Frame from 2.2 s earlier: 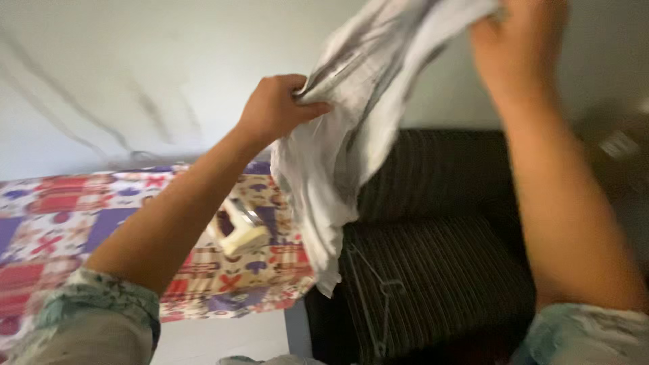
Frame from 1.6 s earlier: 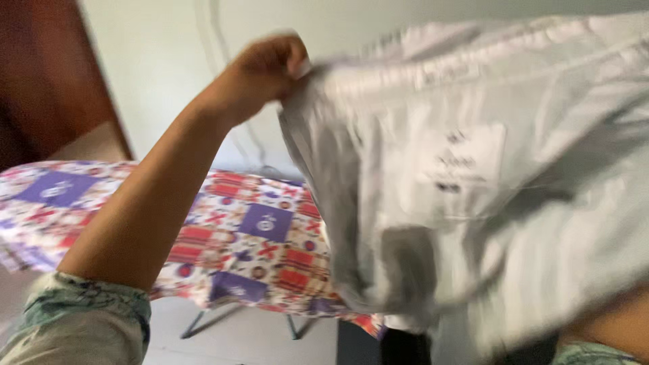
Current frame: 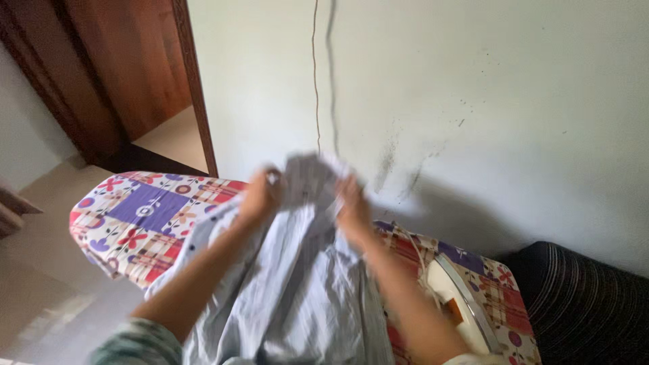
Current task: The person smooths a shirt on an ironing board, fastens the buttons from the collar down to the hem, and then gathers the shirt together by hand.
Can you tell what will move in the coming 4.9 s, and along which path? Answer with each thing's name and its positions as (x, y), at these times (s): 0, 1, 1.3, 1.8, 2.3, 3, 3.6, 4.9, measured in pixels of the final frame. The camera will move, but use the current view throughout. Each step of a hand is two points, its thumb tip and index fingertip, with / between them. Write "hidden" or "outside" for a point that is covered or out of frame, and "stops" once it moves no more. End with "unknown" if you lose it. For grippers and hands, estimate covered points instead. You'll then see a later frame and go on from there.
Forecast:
light blue button-up shirt: (289, 279) (278, 249) (286, 249) (302, 235) (293, 247) (288, 272) (281, 267) (288, 288)
left hand: (278, 184)/(271, 175) (274, 244)/(276, 221) (281, 249)/(281, 225) (289, 255)/(291, 229) (270, 219)/(256, 200) (258, 251)/(244, 225) (260, 197)/(242, 185) (288, 279)/(296, 250)
right hand: (351, 203)/(338, 179) (313, 245)/(315, 223) (315, 247)/(317, 228) (319, 249)/(322, 229) (334, 232)/(341, 217) (305, 272)/(311, 237) (325, 229)/(345, 211) (304, 288)/(312, 266)

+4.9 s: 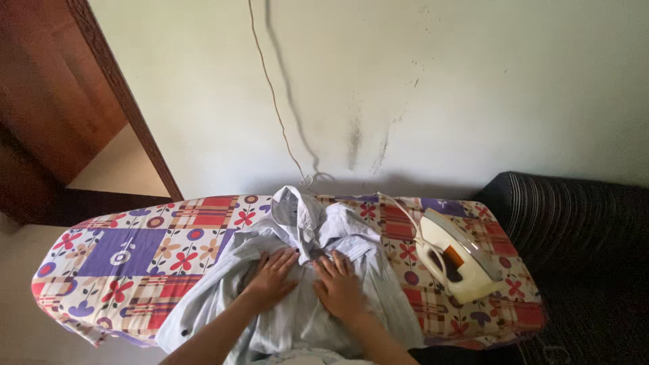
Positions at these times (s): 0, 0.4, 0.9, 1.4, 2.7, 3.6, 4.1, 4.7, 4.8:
left hand: (296, 280)/(295, 251) (293, 278)/(294, 253) (290, 280)/(292, 256) (282, 257)/(284, 238) (283, 255)/(286, 240) (298, 237)/(298, 233) (300, 212)/(297, 205) (292, 192)/(297, 189) (291, 196)/(298, 192)
right hand: (314, 283)/(315, 261) (325, 281)/(324, 262) (319, 230)/(319, 228) (313, 222)/(318, 219) (322, 256)/(322, 254) (326, 250)/(326, 247) (340, 193)/(344, 189) (336, 206)/(331, 196) (332, 203)/(328, 195)

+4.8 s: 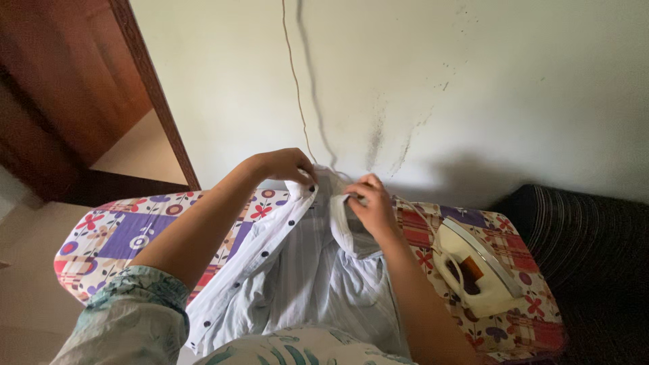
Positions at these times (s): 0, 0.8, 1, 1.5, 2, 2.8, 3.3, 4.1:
light blue button-up shirt: (307, 269) (294, 262) (296, 263) (298, 268) (308, 272) (326, 286) (326, 288) (316, 272)
left hand: (308, 186)/(315, 183) (312, 187)/(310, 181) (310, 203)/(313, 177) (310, 207)/(316, 178) (319, 208)/(325, 186) (327, 214)/(326, 207) (319, 219)/(316, 211) (314, 210)/(307, 201)
right hand: (350, 196)/(347, 188) (311, 197)/(315, 189) (312, 200)/(317, 195) (318, 202)/(319, 197) (323, 206)/(320, 204) (325, 206)/(322, 209) (325, 217)/(327, 209) (325, 213)/(328, 206)

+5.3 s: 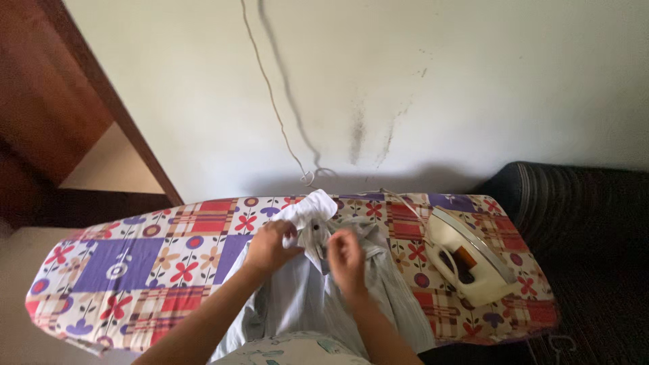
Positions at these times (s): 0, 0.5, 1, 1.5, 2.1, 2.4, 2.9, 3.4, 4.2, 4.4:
light blue button-up shirt: (314, 286) (314, 291) (314, 298) (320, 294) (305, 287) (298, 286) (296, 285) (303, 292) (315, 305) (319, 302)
left hand: (301, 248)/(292, 237) (287, 236)/(289, 223) (295, 257)/(297, 252) (315, 230)/(321, 224) (292, 205)/(296, 194) (286, 209)/(293, 198) (284, 217)/(277, 213) (275, 201)/(281, 204) (279, 207)/(295, 212) (296, 217)/(315, 222)
right hand: (328, 239)/(331, 240) (324, 224)/(326, 216) (324, 282)/(319, 269) (327, 289)/(325, 280) (320, 229)/(323, 236) (307, 217)/(312, 213) (332, 212)/(318, 212) (331, 236)/(321, 221) (334, 227)/(325, 229) (348, 207)/(335, 207)

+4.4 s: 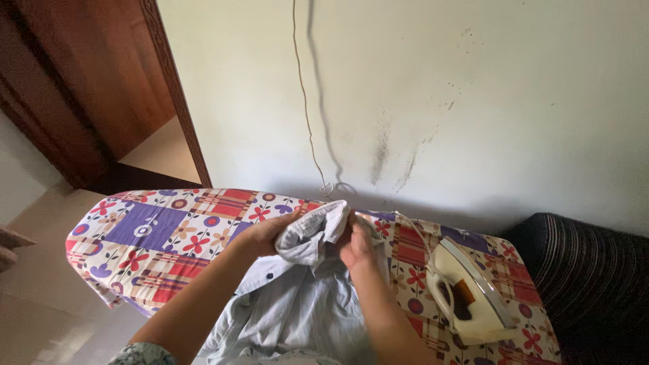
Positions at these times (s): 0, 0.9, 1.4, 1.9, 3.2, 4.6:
light blue button-up shirt: (302, 296) (301, 284) (292, 277) (282, 279) (293, 283) (296, 282)
left hand: (299, 209)/(316, 219) (286, 203)/(297, 199) (293, 206)/(295, 200) (274, 182)/(288, 173) (307, 184)/(313, 181) (290, 210)/(291, 204)
right hand: (351, 212)/(339, 210) (343, 221)/(341, 212) (317, 204)/(324, 207) (310, 227)/(315, 220) (318, 224)/(325, 221) (340, 222)/(340, 218)

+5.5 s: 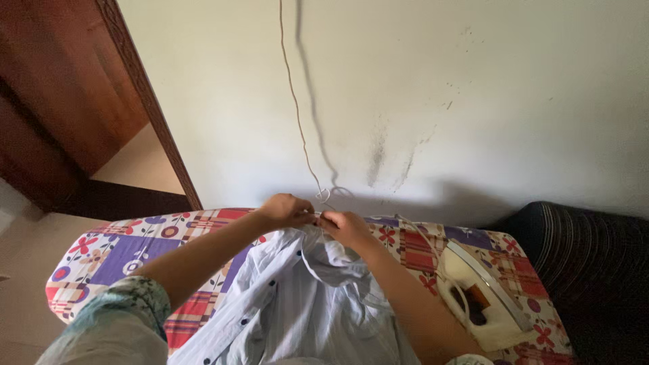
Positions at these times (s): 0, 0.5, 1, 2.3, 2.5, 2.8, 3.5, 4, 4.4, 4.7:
left hand: (312, 220)/(309, 213) (299, 233)/(295, 211) (301, 263)/(294, 260) (294, 256)/(294, 257) (292, 255)/(293, 257) (291, 253)/(292, 254) (289, 253)/(293, 256) (288, 253)/(294, 252) (293, 248)/(294, 249) (293, 251)/(296, 254)
right hand: (320, 223)/(323, 222) (330, 235)/(334, 228) (303, 261)/(310, 260) (301, 257)/(304, 250) (300, 260)/(302, 255) (299, 257)/(299, 254) (285, 267)/(290, 249) (291, 259)/(294, 256) (294, 274)/(296, 267) (296, 277)/(296, 267)

